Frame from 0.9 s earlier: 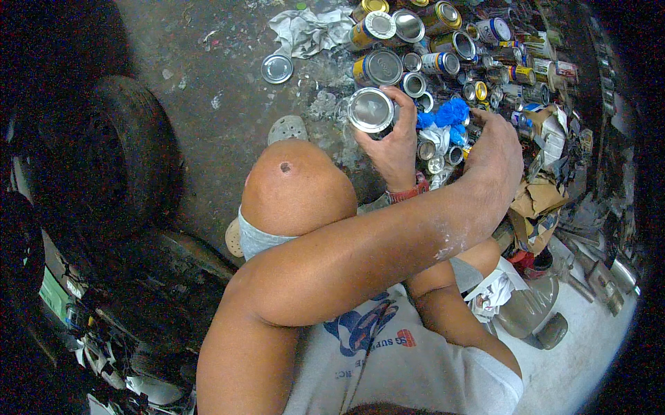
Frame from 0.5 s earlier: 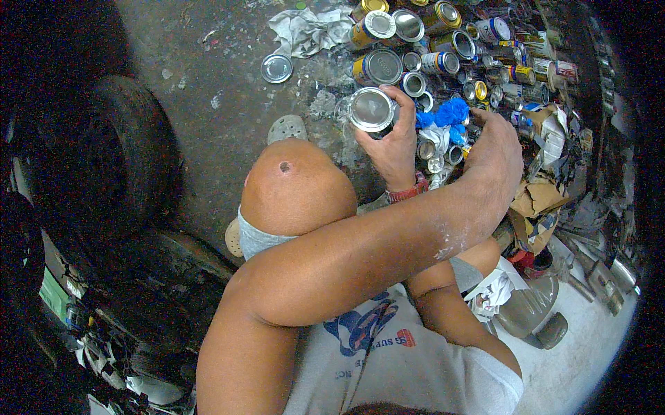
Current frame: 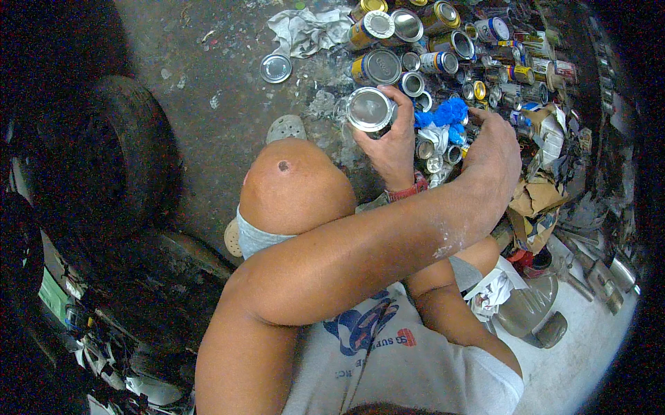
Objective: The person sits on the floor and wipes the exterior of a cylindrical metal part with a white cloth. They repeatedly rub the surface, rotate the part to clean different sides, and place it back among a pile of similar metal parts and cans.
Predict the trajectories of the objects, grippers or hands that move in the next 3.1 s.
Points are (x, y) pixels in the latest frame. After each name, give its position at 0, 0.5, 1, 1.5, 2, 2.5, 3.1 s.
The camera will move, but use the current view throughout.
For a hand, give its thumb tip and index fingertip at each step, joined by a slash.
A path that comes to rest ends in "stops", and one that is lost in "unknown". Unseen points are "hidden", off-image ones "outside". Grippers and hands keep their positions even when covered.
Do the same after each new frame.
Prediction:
small can with silver lid: (369, 110) (362, 110) (364, 110) (344, 102) (338, 64) stops
left hand: (490, 161)/(491, 146) (489, 166)/(490, 147) (490, 161)/(490, 145) (486, 165)/(488, 149) (481, 145)/(479, 131) (449, 169)/(459, 143) (414, 167)/(422, 141)
right hand: (356, 124)/(386, 89) (352, 123)/(383, 94) (348, 120)/(371, 99) (332, 110)/(353, 84) (326, 89)/(335, 62) (404, 204)/(400, 167) (395, 230)/(387, 212)

